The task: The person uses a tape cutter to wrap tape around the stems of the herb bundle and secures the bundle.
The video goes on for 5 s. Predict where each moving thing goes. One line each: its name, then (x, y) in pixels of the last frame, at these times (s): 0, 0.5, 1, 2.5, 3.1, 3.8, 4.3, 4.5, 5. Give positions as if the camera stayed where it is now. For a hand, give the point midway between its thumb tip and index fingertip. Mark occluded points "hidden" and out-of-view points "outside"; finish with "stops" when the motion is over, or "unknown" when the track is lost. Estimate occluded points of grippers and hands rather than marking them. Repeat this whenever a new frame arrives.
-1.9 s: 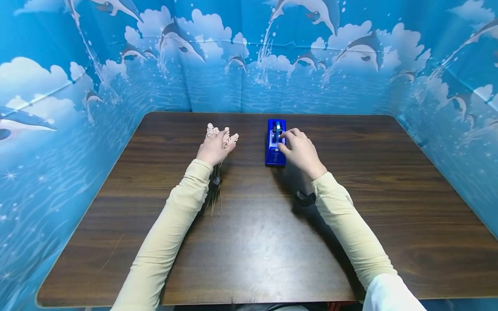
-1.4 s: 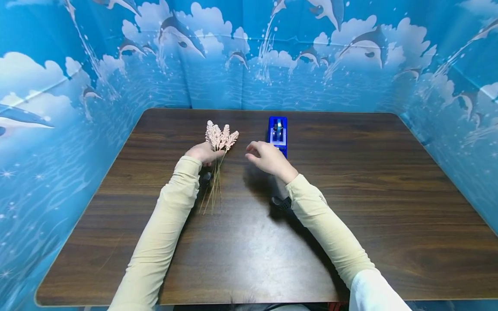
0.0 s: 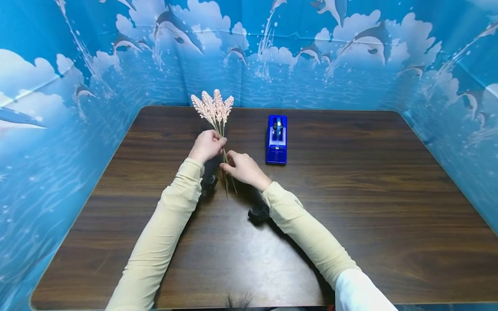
bundle of pale pink flower stems: (218, 124) (203, 110) (199, 115) (219, 147) (219, 156) (219, 158) (219, 159) (219, 160) (224, 161)
left hand: (217, 141) (215, 122) (221, 119) (259, 149) (261, 161) (256, 164) (255, 163) (256, 163) (262, 159)
right hand: (218, 164) (228, 147) (246, 137) (281, 154) (281, 161) (277, 158) (272, 154) stops

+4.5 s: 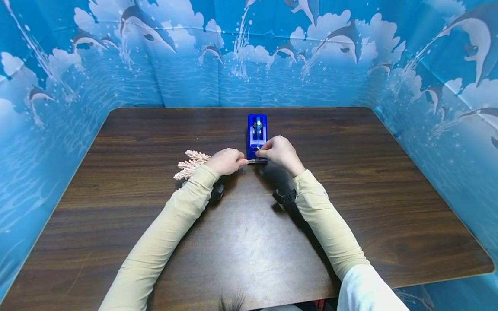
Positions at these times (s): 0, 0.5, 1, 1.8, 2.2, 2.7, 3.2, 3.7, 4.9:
bundle of pale pink flower stems: (199, 163) (204, 164) (209, 167) (196, 166) (194, 167) (193, 166) (192, 163) (194, 162) (198, 159)
left hand: (237, 164) (243, 160) (247, 160) (245, 162) (243, 163) (242, 163) (241, 163) (243, 165) (242, 167)
right hand: (253, 154) (255, 153) (254, 155) (257, 153) (257, 152) (256, 154) (252, 159) (260, 167) (262, 167)

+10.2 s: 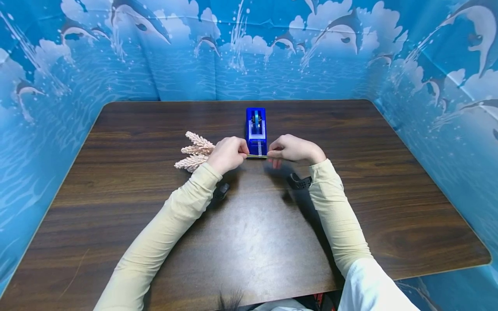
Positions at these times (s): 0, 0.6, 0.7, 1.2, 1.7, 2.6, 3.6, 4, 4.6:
right hand: (264, 159) (264, 158) (264, 158) (264, 159) (262, 155) (263, 154) (259, 147) (263, 149) (261, 152)

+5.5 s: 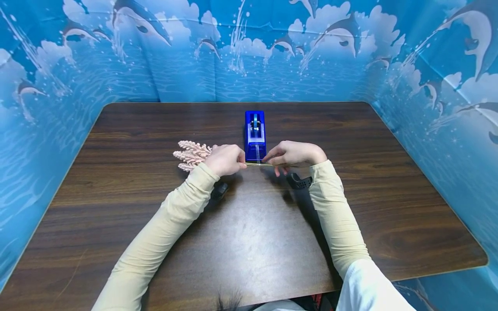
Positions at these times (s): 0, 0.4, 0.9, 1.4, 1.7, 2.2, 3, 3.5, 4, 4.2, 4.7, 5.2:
left hand: (238, 168) (238, 167) (240, 162) (238, 160) (236, 158) (237, 159) (239, 157) (237, 156) (237, 154) stops
right hand: (261, 163) (267, 164) (268, 163) (268, 164) (266, 162) (267, 161) (267, 156) (268, 156) stops

